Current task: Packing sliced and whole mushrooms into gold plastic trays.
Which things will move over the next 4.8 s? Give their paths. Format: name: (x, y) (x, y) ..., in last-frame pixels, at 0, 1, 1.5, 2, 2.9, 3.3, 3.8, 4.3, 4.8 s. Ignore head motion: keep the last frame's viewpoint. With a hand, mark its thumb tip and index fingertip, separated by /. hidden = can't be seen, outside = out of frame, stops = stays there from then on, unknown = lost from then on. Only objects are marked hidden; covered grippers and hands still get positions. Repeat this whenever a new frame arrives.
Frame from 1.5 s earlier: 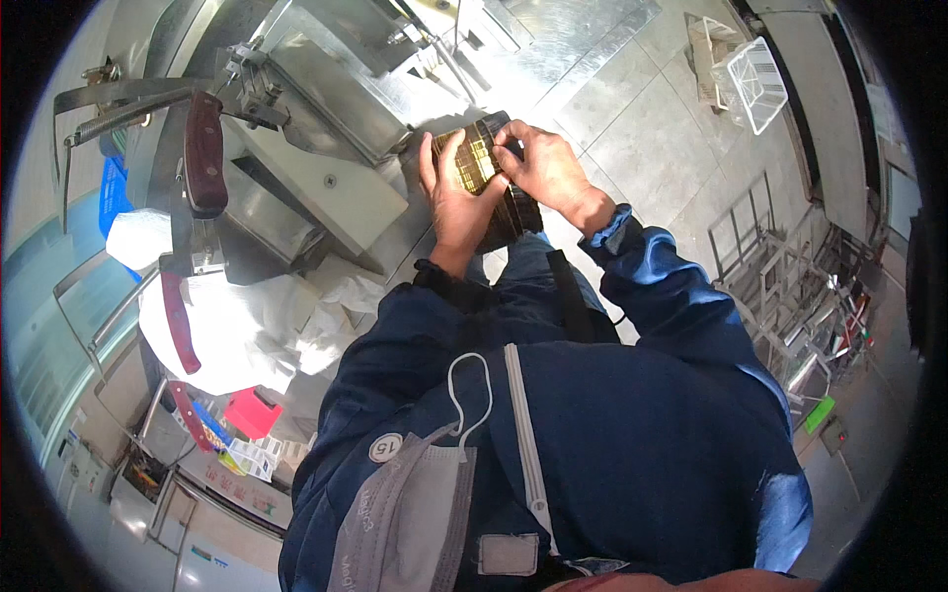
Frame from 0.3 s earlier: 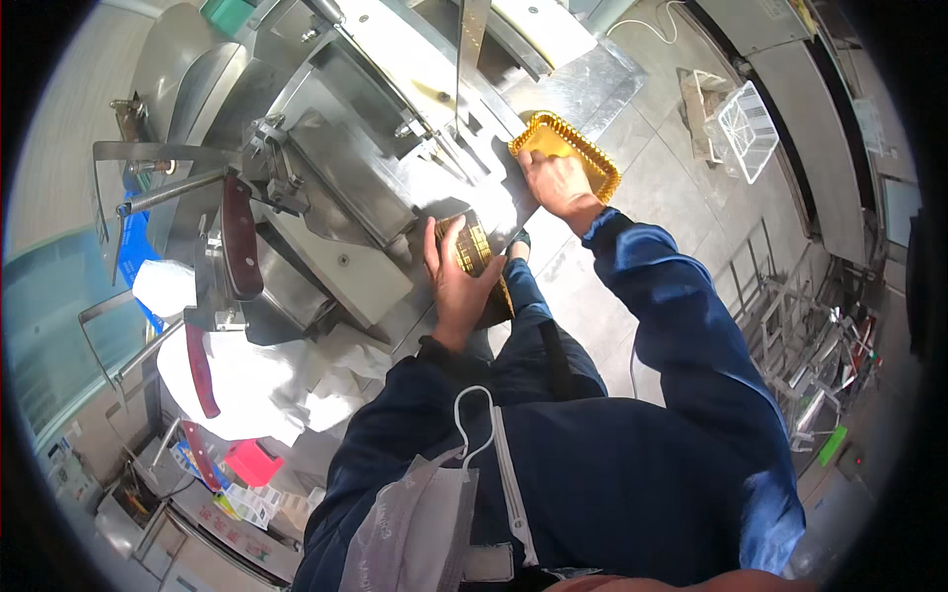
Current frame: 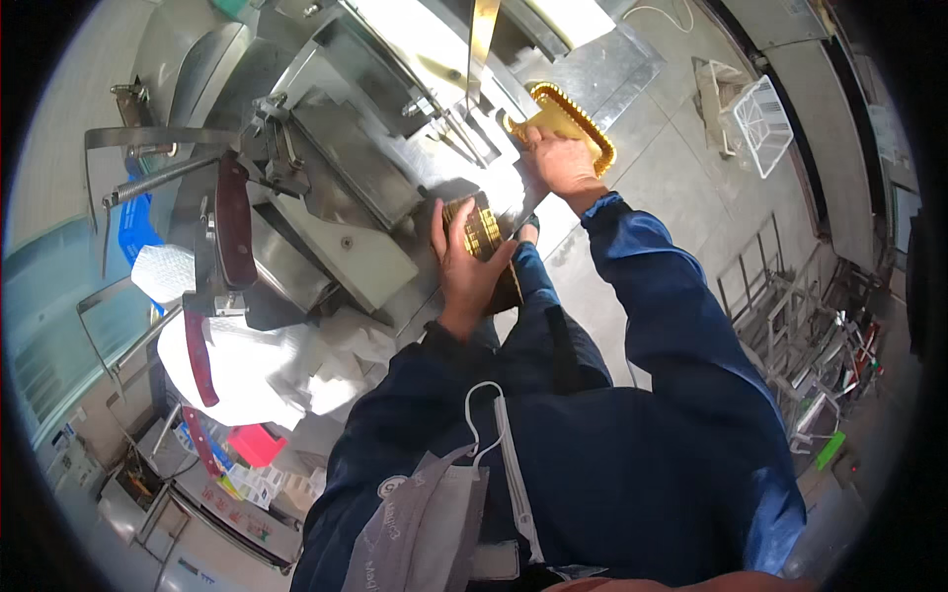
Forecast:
right hand: (536, 148)/(533, 135) (503, 222)/(501, 219) (506, 220)/(507, 219) (506, 220)/(506, 219) (495, 189)/(499, 191) (494, 190)/(497, 190) (499, 188)/(496, 182) (503, 206)/(505, 195) (497, 208)/(500, 202)

